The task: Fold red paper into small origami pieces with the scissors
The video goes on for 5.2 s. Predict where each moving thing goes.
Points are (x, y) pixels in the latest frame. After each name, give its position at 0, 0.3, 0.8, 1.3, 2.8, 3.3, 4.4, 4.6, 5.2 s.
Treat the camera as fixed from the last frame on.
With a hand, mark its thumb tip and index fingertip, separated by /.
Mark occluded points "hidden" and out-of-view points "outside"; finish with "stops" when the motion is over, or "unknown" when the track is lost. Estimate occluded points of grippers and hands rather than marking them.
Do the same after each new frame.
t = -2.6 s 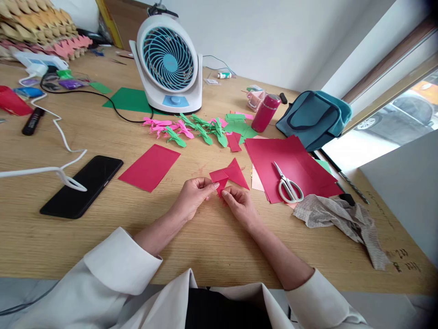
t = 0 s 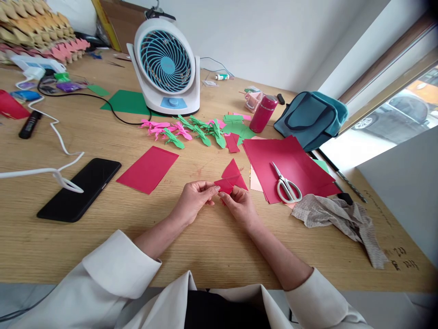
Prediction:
right hand: (219, 193)/(219, 196) (221, 191)/(219, 192) (222, 191)/(220, 192) (222, 191)/(220, 190) (224, 192)/(224, 192) (225, 191)/(226, 196) stops

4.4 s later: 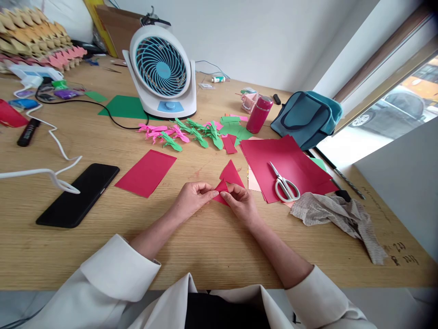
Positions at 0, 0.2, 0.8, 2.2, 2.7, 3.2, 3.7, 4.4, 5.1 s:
small folded red paper piece: (222, 191) (221, 192) (220, 194) (218, 196) (217, 197) (216, 197) (216, 198) (214, 201) (217, 196)

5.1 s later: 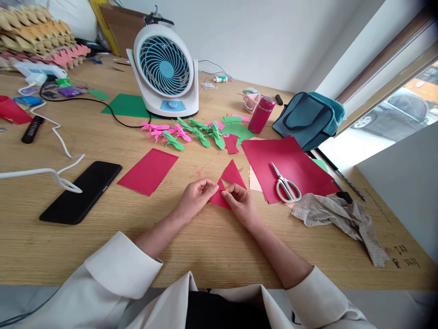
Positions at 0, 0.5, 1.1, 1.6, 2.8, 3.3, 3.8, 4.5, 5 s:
small folded red paper piece: (219, 196) (224, 194) (224, 207) (223, 210) (221, 199) (225, 193) (216, 179) (213, 177) (218, 179)
left hand: (221, 186)/(217, 193) (222, 193)/(214, 198) (218, 200)/(211, 204) (219, 202)/(211, 205) (220, 189)/(211, 198) (220, 189)/(215, 196) (209, 177)/(205, 186) (209, 177)/(202, 186) (220, 188)/(213, 191)
right hand: (222, 191)/(225, 197) (224, 191)/(225, 193) (220, 196)/(223, 200) (224, 192)/(226, 200) (221, 193)/(227, 203) (228, 188)/(231, 199) (220, 193)/(224, 201) (227, 186)/(222, 198) (232, 185)/(233, 189)

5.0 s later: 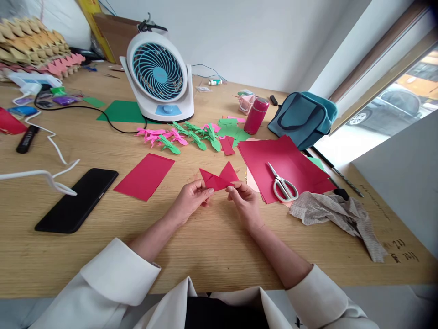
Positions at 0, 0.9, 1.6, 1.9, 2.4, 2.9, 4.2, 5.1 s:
small folded red paper piece: (214, 182) (207, 205) (211, 208) (209, 210) (209, 210) (210, 210) (210, 210) (207, 207)
left hand: (217, 190)/(210, 194) (212, 186)/(217, 193) (220, 196)/(212, 201) (220, 198)/(220, 197) (219, 198)/(218, 200) (218, 197)/(217, 201) (216, 190)/(210, 196) (213, 186)/(204, 192)
right hand: (228, 187)/(229, 191) (220, 195)/(222, 202) (216, 200)/(219, 206) (215, 202)/(219, 208) (213, 204)/(219, 209) (214, 203)/(219, 209) (217, 196)/(222, 209) (212, 202)/(222, 212)

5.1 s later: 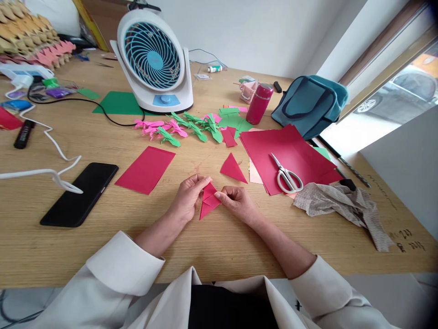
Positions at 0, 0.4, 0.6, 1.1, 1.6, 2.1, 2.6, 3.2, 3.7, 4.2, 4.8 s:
small folded red paper piece: (209, 199) (209, 199) (208, 198) (212, 198) (214, 194) (222, 185) (222, 183) (224, 183) (227, 181) stops
left hand: (214, 178)/(206, 185) (214, 179)/(206, 185) (213, 177)/(205, 184) (215, 179)/(210, 184) (216, 177)/(214, 182) (226, 197)/(209, 200) (223, 197)/(215, 201) (226, 195)/(215, 202) (223, 193)/(219, 200) (223, 192)/(221, 198) (221, 190)/(219, 198)
right hand: (214, 194)/(225, 204) (213, 197)/(218, 203) (212, 197)/(222, 203) (210, 200)/(220, 206) (212, 196)/(223, 204) (220, 186)/(228, 195) (221, 186)/(231, 195) (221, 186)/(231, 195) (225, 181)/(233, 192) (226, 180)/(233, 192) (228, 179)/(233, 191)

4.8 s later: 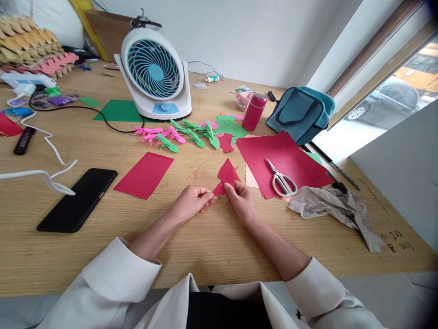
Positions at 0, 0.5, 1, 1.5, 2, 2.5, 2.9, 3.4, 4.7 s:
small folded red paper piece: (224, 185) (225, 184) (213, 191) (210, 187) (210, 188) (212, 199) (213, 204) (214, 205) (210, 210)
left hand: (218, 194)/(216, 201) (213, 190)/(211, 197) (215, 188)/(210, 193) (210, 184)/(210, 187) (209, 186)/(209, 185) (209, 187)/(209, 186) (206, 189)/(213, 190) (205, 190)/(214, 193) (206, 192)/(213, 196)
right hand: (225, 183)/(230, 195) (227, 182)/(232, 194) (218, 190)/(225, 202) (218, 192)/(218, 187) (218, 192)/(218, 184) (221, 192)/(216, 188) (215, 200)/(210, 197) (215, 199)/(216, 201) (214, 206)/(216, 209)

